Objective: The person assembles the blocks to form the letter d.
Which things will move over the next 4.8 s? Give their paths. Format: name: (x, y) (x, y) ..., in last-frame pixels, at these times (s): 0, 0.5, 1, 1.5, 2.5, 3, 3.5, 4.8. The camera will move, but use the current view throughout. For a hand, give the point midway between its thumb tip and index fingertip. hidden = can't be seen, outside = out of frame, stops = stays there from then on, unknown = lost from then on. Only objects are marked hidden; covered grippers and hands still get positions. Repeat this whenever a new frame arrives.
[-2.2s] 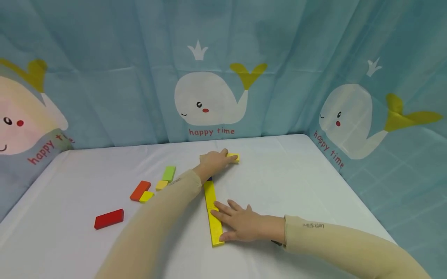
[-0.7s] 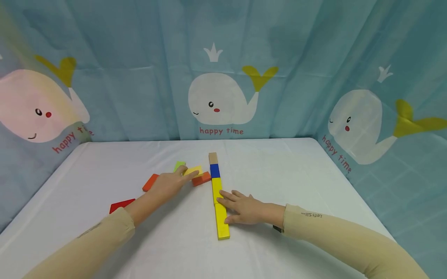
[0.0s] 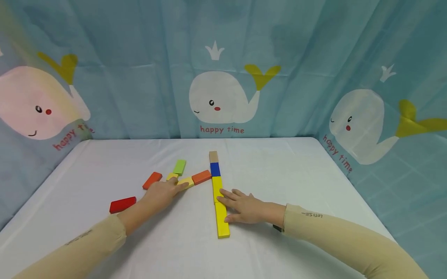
light green block: (180, 167) (180, 167) (180, 167) (180, 167) (180, 165) (182, 164) (180, 164) (170, 197)
left hand: (174, 192) (190, 188) (182, 187) (179, 188) (174, 171) (175, 171) (169, 172) (161, 209)

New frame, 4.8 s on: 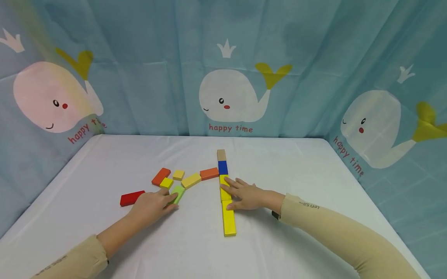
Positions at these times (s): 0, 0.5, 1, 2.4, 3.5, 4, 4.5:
dark red block: (131, 198) (131, 198) (140, 199) (160, 211) (175, 221) stops
left hand: (169, 205) (169, 204) (142, 198) (152, 219) (162, 234) stops

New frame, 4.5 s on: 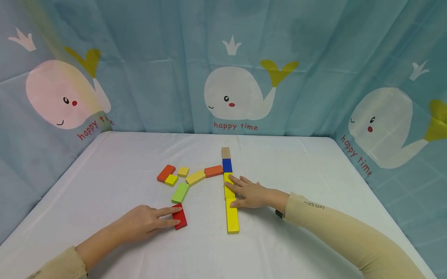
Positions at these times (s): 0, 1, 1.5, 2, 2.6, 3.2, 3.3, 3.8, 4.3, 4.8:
left hand: (163, 229) (167, 228) (169, 228) (166, 225) (165, 214) (167, 212) (167, 212) (168, 219) (171, 220) (163, 196)

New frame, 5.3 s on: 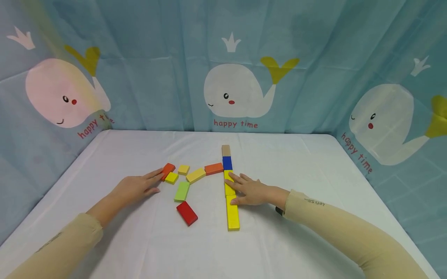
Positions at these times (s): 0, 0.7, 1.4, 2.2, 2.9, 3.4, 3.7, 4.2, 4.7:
orange rectangular block: (167, 170) (165, 171) (169, 179) (205, 222) (210, 228) (208, 224) stops
left hand: (152, 186) (151, 179) (156, 184) (187, 225) (193, 232) stops

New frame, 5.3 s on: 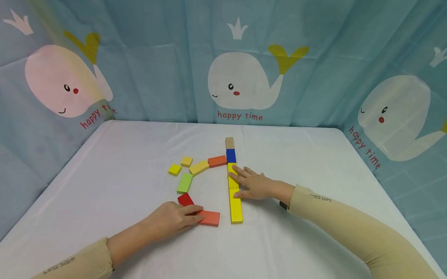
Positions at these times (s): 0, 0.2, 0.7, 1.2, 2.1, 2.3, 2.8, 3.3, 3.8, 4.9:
small bright yellow square block: (175, 170) (175, 170) (175, 170) (175, 170) (175, 171) (174, 175) (178, 183) (197, 206) (220, 217) (225, 220)
left hand: (191, 223) (191, 223) (191, 223) (175, 189) (165, 181) (162, 181) (171, 188) (191, 211) (214, 223) (219, 226)

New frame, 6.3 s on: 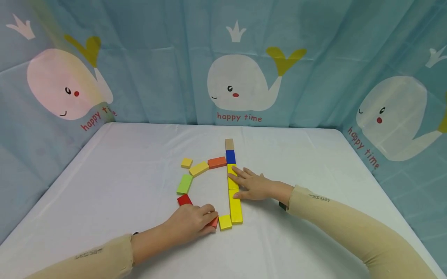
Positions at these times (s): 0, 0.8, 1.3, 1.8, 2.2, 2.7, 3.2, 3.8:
left hand: (209, 225) (210, 236) (213, 237) (213, 238) (216, 236) (227, 234) (218, 225) (213, 237)

